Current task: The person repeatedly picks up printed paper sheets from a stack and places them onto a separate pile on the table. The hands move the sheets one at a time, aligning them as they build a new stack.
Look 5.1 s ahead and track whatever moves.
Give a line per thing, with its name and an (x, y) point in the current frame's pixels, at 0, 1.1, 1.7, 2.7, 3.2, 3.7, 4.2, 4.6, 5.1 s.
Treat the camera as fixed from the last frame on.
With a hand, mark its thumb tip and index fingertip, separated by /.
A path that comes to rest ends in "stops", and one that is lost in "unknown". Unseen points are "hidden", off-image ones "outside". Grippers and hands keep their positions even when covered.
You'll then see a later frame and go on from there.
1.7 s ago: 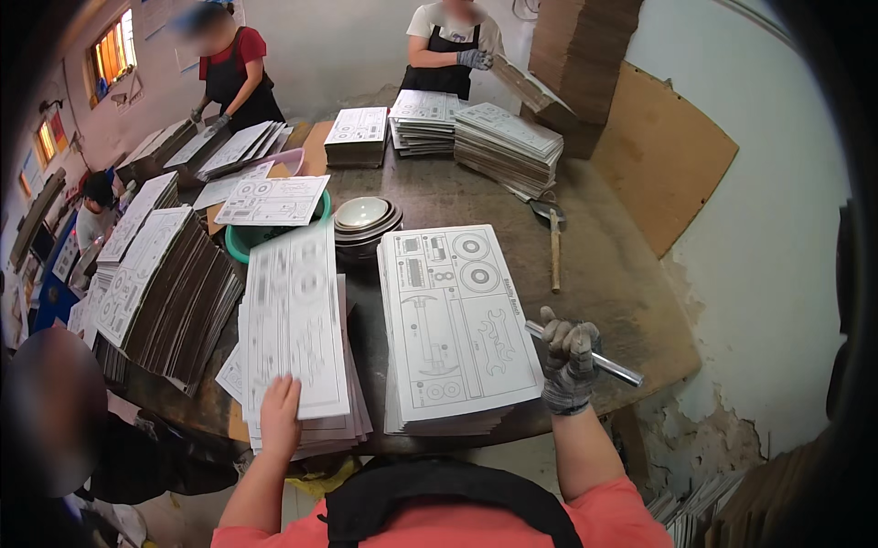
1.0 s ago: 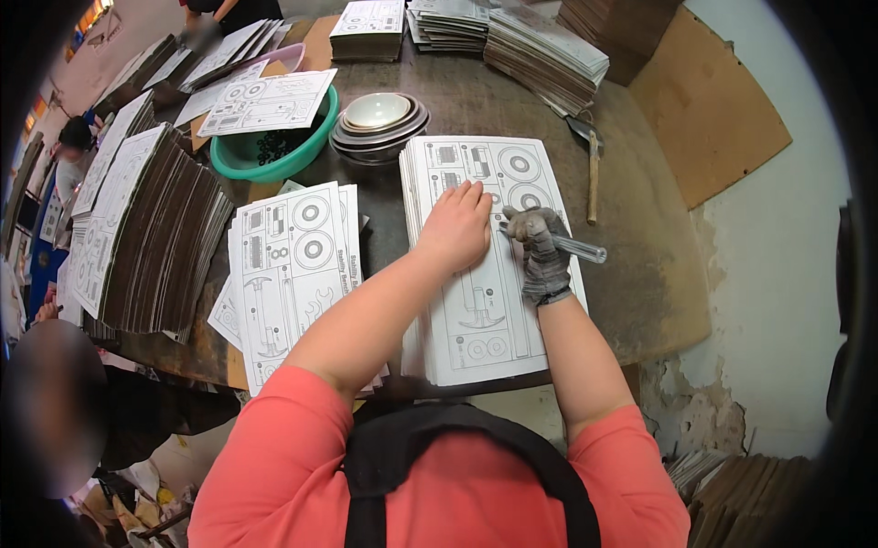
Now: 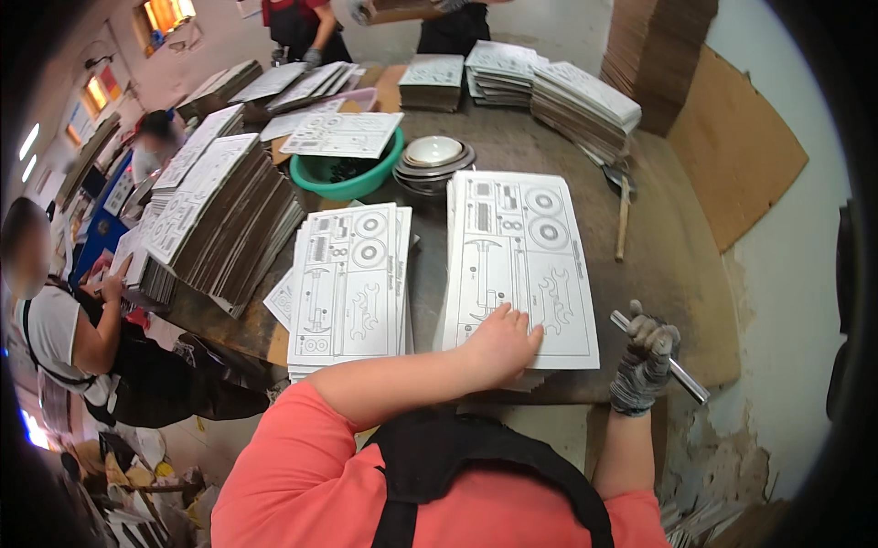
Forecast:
metal rod tool: (661, 358) (558, 268) (616, 383) (561, 247) (558, 384) (649, 388) (620, 284) (557, 253) (538, 374)
printed sheet: (525, 263) (353, 275) (353, 275) hidden hidden hidden hidden hidden hidden
printed sheet: hidden hidden hidden (519, 272) (519, 272) (520, 268) (403, 225) (346, 271) (346, 271)
left hand: (515, 359)/(535, 323) (508, 248)/(515, 226) (522, 340)/(537, 299) (465, 269)/(475, 238) (502, 245)/(509, 224) (512, 365)/(533, 322) (353, 301)/(374, 275) (453, 279)/(466, 249) (502, 256)/(508, 233)
right hand: (660, 338)/(653, 354) (529, 248)/(526, 260) (600, 358)/(592, 377) (543, 222)/(539, 244) (525, 345)/(518, 345) (646, 375)/(633, 388) (613, 265)/(600, 270) (540, 229)/(539, 252) (505, 348)/(506, 331)

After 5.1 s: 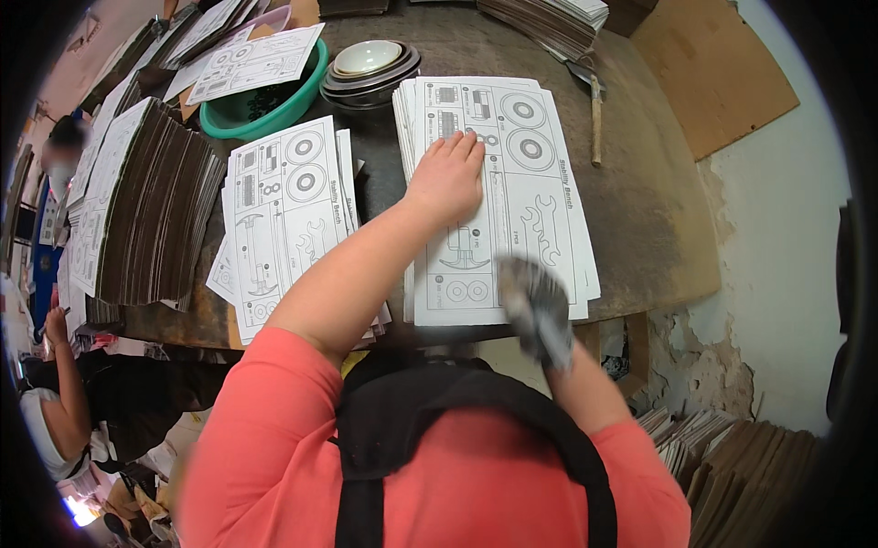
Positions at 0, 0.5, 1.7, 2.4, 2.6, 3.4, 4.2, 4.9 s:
metal rod tool: (539, 315) (634, 332) (541, 184) (656, 315) (674, 293) (550, 173) (604, 337) (582, 174)
printed sheet: (497, 199) (501, 200) (289, 226) (289, 226) (289, 226) hidden hidden hidden
printed sheet: hidden hidden (495, 199) (505, 196) (493, 198) (288, 229) (288, 229) hidden
printed sheet: hidden hidden hidden hidden hidden (494, 191) (494, 191) (285, 223)
left hand: (473, 173)/(476, 143) (491, 309)/(511, 259) (478, 172)/(480, 142) (506, 310)/(523, 276) (495, 313)/(520, 291) (466, 185)/(471, 151) (494, 227)/(498, 187) (304, 326)/(315, 297)
right hand: (496, 288)/(494, 267) (633, 320)/(612, 326) (501, 166)/(504, 181) (655, 292)/(637, 308) (678, 269)/(659, 287) (524, 152)/(516, 160) (579, 303)/(569, 296) (570, 152)/(562, 175)

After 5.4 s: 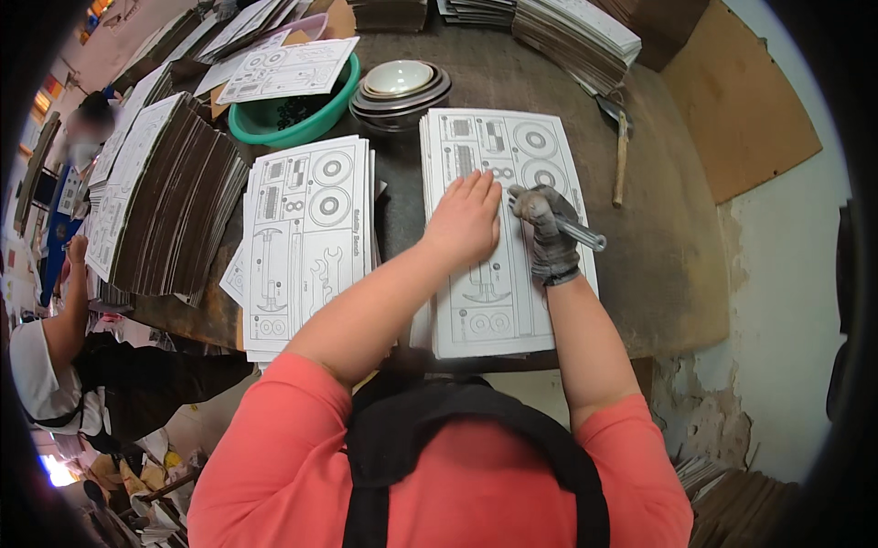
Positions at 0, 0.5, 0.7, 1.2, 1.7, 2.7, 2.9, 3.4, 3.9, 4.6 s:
metal rod tool: (560, 221) (571, 387) (637, 370) (691, 310) (666, 288) (540, 414) (565, 386) (675, 349) (578, 232) (553, 413)
printed sheet: (505, 230) (505, 230) (505, 230) (503, 230) (306, 217) (305, 244) (305, 244) (305, 244) hidden hidden
printed sheet: hidden hidden hidden hidden (505, 232) (505, 232) (505, 232) (495, 256) (303, 254) (307, 251)
left hand: (491, 217)/(494, 183) (494, 224)/(500, 195) (515, 342)/(542, 309) (518, 346)/(548, 316) (303, 326)/(321, 299) (483, 199)/(491, 171) (493, 212)/(498, 184) (462, 345)/(506, 307) (344, 329)/(358, 296) (488, 220)/(495, 191)
right hand: (530, 198)/(524, 210) (554, 375)/(543, 354) (633, 356)/(618, 362) (709, 293)/(685, 305) (675, 271)/(653, 284) (506, 370)/(505, 350) (547, 369)/(545, 374) (681, 330)/(662, 340) (557, 205)/(552, 228) (520, 365)/(517, 349)

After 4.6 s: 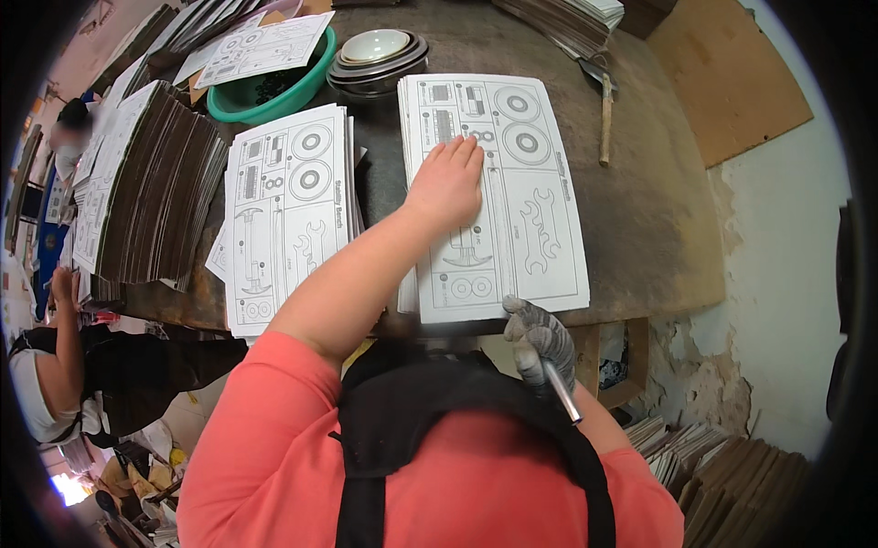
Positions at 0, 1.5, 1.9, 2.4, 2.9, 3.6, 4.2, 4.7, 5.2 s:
metal rod tool: (549, 370) (541, 185) (538, 375) (641, 320) (624, 251) (534, 179) (610, 330) (655, 267) (537, 173)
printed sheet: hidden (489, 196) (489, 196) (495, 204) (288, 221) (276, 222) (276, 222) (276, 222) hidden
printed sheet: hidden hidden hidden hidden (488, 191) (488, 191) (488, 191) (417, 153) (264, 239)
left hand: (469, 176)/(475, 146) (465, 184)/(467, 152) (461, 180)/(468, 151) (489, 320)/(520, 297) (287, 317)/(296, 285) (473, 178)/(475, 146) (500, 256)/(508, 220) (341, 263)/(366, 220) (381, 251)/(392, 216)
right hand: (511, 321)/(507, 304) (513, 154)/(508, 175) (500, 336)/(496, 330) (640, 297)/(624, 313) (617, 224)/(608, 245) (497, 162)/(489, 171) (595, 302)/(584, 318) (659, 237)/(642, 256) (514, 142)/(513, 169)

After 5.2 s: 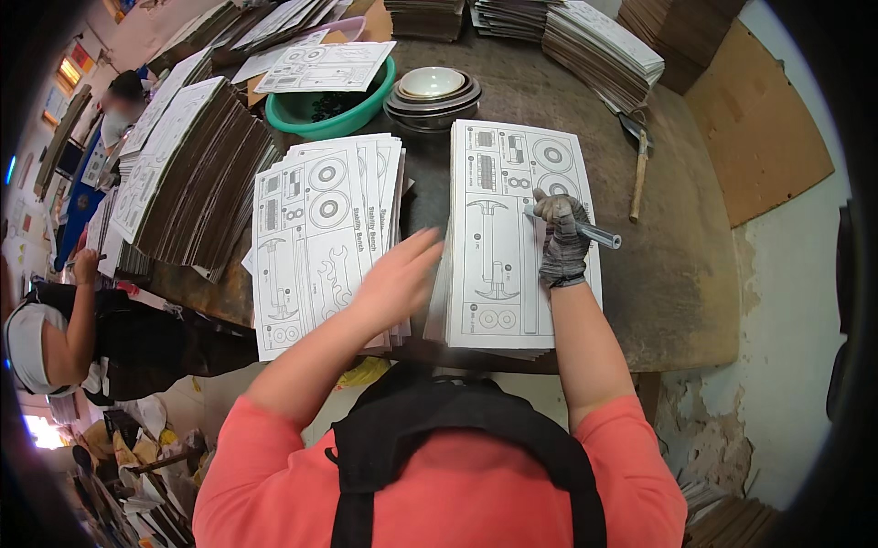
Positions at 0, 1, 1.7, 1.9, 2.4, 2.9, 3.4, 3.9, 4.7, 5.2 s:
metal rod tool: (575, 226) (639, 367) (674, 294) (617, 251) (574, 231) (555, 410) (649, 360) (635, 294) (557, 241) (555, 392)
printed sheet: (520, 233) (526, 235) (469, 203) (311, 231) (310, 234) (310, 234) (310, 234) hidden hidden hidden
printed sheet: hidden hidden (526, 235) (526, 235) (526, 235) (526, 235) (529, 240) (352, 211) (315, 235) (315, 235)
left hand: (420, 278)/(437, 247) (521, 340)/(548, 307) (392, 299)/(423, 266) (304, 325)/(318, 302) (512, 231)/(517, 199) (512, 225)/(516, 192) (525, 342)/(554, 323) (321, 311)/(340, 286) (507, 224)/(515, 196) (506, 222)/(515, 199)
right hand: (558, 195)/(553, 220) (639, 349)/(623, 360) (682, 271)/(664, 284) (609, 224)/(597, 241) (553, 203)/(548, 219) (527, 360)/(524, 344) (652, 340)/(636, 353) (635, 269)/(623, 287) (526, 222)/(520, 225) (529, 364)/(530, 354)

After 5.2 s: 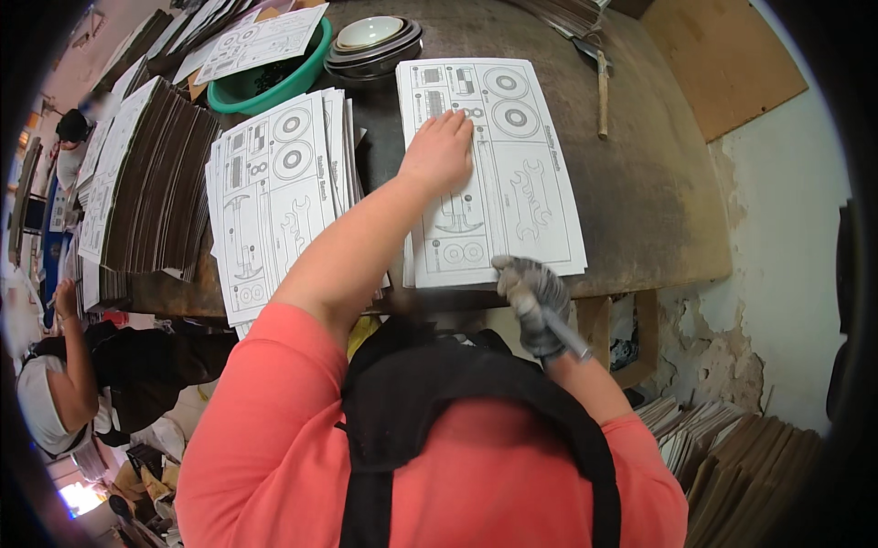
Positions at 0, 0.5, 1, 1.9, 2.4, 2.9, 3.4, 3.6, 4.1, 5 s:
metal rod tool: (549, 316) (662, 271) (666, 242) (537, 156) (550, 338) (659, 294) (679, 269) (677, 298) hidden hidden
printed sheet: (490, 167) (492, 171) (433, 128) (278, 200) (278, 200) (278, 200) (278, 200) (278, 200) hidden hidden
printed sheet: hidden hidden (490, 168) (490, 168) (490, 168) (491, 167) (484, 161) (404, 94) (265, 215) (265, 215)
left hand: (467, 151)/(472, 126) (494, 274)/(525, 245) (380, 231)/(411, 184) (469, 157)/(472, 127) (467, 150)/(471, 121) (487, 272)/(522, 248) (509, 258)/(541, 223) (353, 233)/(377, 186) (449, 346)/(454, 322) (389, 394)/(380, 376)
right hand: (514, 290)/(514, 280) (667, 244)/(648, 267) (669, 214)/(652, 237) (504, 128)/(503, 147) (511, 304)/(511, 291) (660, 271)/(645, 291) (681, 253)/(666, 265) (661, 279)/(644, 285) (550, 301)/(549, 304) (567, 306)/(565, 307)

